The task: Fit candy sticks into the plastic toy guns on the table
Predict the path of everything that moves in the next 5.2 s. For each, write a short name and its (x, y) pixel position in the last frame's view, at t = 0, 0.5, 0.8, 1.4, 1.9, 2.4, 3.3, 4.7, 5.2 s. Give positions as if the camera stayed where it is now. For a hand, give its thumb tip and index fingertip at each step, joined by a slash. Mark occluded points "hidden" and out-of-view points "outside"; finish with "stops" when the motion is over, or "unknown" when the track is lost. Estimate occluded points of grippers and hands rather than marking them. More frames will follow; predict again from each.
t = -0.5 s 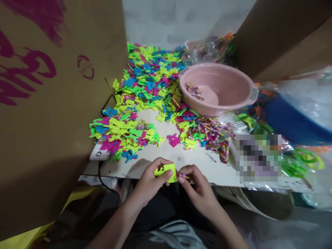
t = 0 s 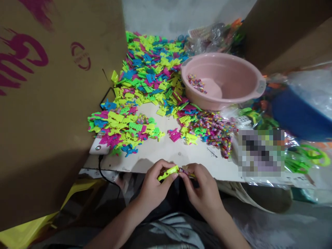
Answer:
yellow plastic toy gun: (169, 173) (169, 179) (166, 182) (170, 197) (169, 198) (167, 195) (170, 207) hidden hidden
multicolored candy stick: (185, 172) (186, 178) (183, 180) (185, 190) (184, 197) (184, 189) (186, 198) hidden hidden
left hand: (176, 172)/(174, 171) (176, 178)/(172, 177) (172, 180)/(171, 180) (172, 192)/(177, 196) (176, 197)/(177, 201) (173, 193)/(175, 191) (175, 201)/(178, 207) (108, 118)/(119, 108) (155, 133)/(158, 125)
right hand: (184, 173)/(185, 178) (178, 176)/(184, 183) (180, 180)/(181, 186) (191, 196)/(186, 197) (188, 202)/(186, 209) (190, 194)/(187, 199) (195, 205)/(186, 204) unknown

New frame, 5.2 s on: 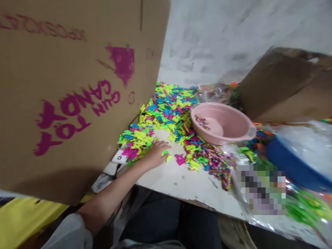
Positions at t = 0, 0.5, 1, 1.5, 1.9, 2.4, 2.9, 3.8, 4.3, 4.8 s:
pink plastic toy gun: (181, 160) (182, 161) (177, 173) (178, 179) (178, 185) (177, 189) (171, 177) hidden hidden hidden
multicolored candy stick: hidden hidden (193, 175) (194, 186) (192, 189) (191, 195) (184, 183) hidden hidden hidden
yellow plastic toy gun: hidden hidden (191, 163) (191, 163) (191, 163) (191, 163) (191, 163) (195, 171) (196, 188) (192, 190)
multicolored candy stick: hidden hidden hidden hidden hidden hidden hidden hidden (208, 185) (200, 194)
left hand: (166, 153)/(169, 147) (181, 163)/(184, 158) (182, 170)/(181, 169) (185, 178)/(183, 175) (185, 183)/(185, 183) (184, 188)/(183, 189) (173, 174)/(174, 174) (193, 173)/(195, 167) (188, 183)/(193, 181) (191, 194)/(193, 186)

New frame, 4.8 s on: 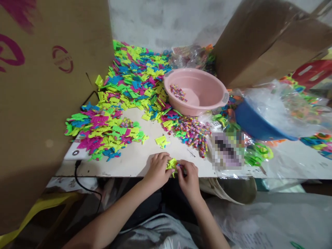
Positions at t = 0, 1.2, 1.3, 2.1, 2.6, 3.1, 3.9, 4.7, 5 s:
yellow plastic toy gun: (172, 166) (162, 173) (161, 172) (160, 183) (115, 138) hidden hidden hidden hidden
multicolored candy stick: (179, 167) (178, 176) (176, 177) (177, 186) (128, 129) hidden hidden hidden hidden
yellow plastic toy gun: (162, 141) (162, 141) (162, 141) (162, 141) (162, 141) (162, 141) (161, 165) (159, 181) (154, 196)
multicolored candy stick: hidden hidden hidden hidden hidden hidden (178, 171) (173, 175) (173, 194)
left hand: (171, 170)/(173, 162) (170, 169)/(162, 166) (168, 170)/(162, 166) (168, 184)/(157, 185) (122, 137)/(123, 132) (131, 127)/(131, 122) (168, 162)/(165, 162) (161, 180)/(160, 182) (159, 195)/(160, 197)
right hand: (178, 167)/(177, 164) (178, 180)/(177, 179) (178, 181)/(176, 180) (179, 189)/(167, 182) (189, 153)/(187, 148) (188, 146)/(189, 146) (177, 173)/(172, 169) (175, 179)/(173, 182) (174, 195)/(176, 201)

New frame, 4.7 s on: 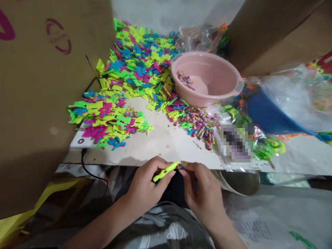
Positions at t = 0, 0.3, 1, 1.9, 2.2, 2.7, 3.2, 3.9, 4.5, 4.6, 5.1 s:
yellow plastic toy gun: (166, 172) (163, 186) (90, 97) hidden hidden hidden hidden hidden hidden hidden hidden
multicolored candy stick: (182, 167) (182, 185) hidden hidden hidden hidden hidden hidden hidden hidden hidden
blue plastic toy gun: hidden hidden hidden hidden hidden hidden (160, 143) (163, 158) (165, 172) (166, 175) (167, 184)
multicolored candy stick: hidden hidden hidden (193, 154) (193, 153) (171, 159) (173, 159) (175, 162) (179, 174) (178, 178) (180, 191)
yellow plastic toy gun: hidden hidden hidden hidden hidden hidden (166, 149) (152, 143) stops
yellow plastic toy gun: hidden hidden hidden hidden hidden (172, 149) (179, 141) stops
green plastic toy gun: hidden hidden hidden hidden (175, 126) (163, 129) stops
left hand: (169, 171)/(168, 172) (168, 186)/(169, 188) (96, 101)/(97, 91) (168, 116)/(171, 110) (168, 133)/(175, 124) (164, 149)/(174, 141) (165, 147)/(167, 143) (170, 159)/(165, 154) (175, 173)/(170, 171) (176, 174)/(170, 173) (179, 187)/(171, 183)
right hand: (184, 171)/(182, 173) (183, 186)/(185, 192) (200, 140)/(196, 134) (192, 155)/(189, 156) (194, 154)/(190, 153) (171, 160)/(169, 161) (171, 158)/(169, 159) (176, 162)/(173, 161) (182, 174)/(179, 177) (183, 175)/(181, 179) (181, 191)/(184, 197)

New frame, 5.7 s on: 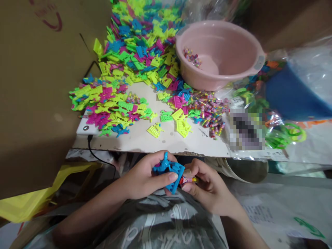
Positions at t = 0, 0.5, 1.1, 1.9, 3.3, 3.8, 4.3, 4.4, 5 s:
blue plastic toy gun: (170, 172) (168, 170) (105, 86) (99, 89) stops
yellow plastic toy gun: (155, 130) (155, 130) (155, 130) (156, 134) (166, 155) (168, 161) (167, 161) (167, 162) (163, 160)
multicolored candy stick: hidden hidden hidden hidden (179, 159) (180, 167) (181, 167) (181, 167) (174, 166)
left hand: (185, 177)/(177, 173) (175, 172)/(173, 170) (111, 92)/(112, 80) (155, 138)/(160, 124) (176, 154)/(167, 149) (176, 161)/(170, 155) (175, 164)/(168, 156) (175, 165)/(168, 157) (170, 159)/(164, 156)
right hand: (183, 185)/(192, 183) (179, 181)/(184, 186) (202, 133)/(201, 128) (197, 130)/(194, 127) (182, 157)/(180, 160) (184, 164)/(186, 167) (184, 167)/(186, 171) (184, 167)/(187, 172) (177, 168)/(179, 175)

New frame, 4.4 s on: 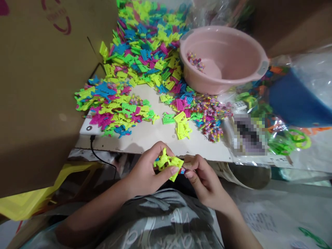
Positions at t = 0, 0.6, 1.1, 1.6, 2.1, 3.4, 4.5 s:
yellow plastic toy gun: (170, 165) (166, 163) (167, 164) (162, 154) hidden hidden hidden
multicolored candy stick: (183, 171) (176, 170) (178, 171) (178, 160) hidden hidden hidden
yellow plastic toy gun: (183, 130) (183, 130) (183, 130) (183, 130) (183, 130) (184, 153) (176, 156)
multicolored candy stick: hidden hidden hidden hidden hidden (200, 145) (189, 163)
left hand: (177, 169)/(170, 160) (172, 162)/(166, 159) (176, 161)/(167, 161) (168, 154)/(166, 154) (107, 91)/(102, 78) (192, 157)/(188, 147) (188, 155)/(177, 151)
right hand: (186, 171)/(189, 176) (180, 171)/(181, 179) (177, 174)/(173, 154) (178, 167)/(175, 149) (210, 142)/(207, 136) (200, 146)/(193, 141) (187, 165)/(190, 168)

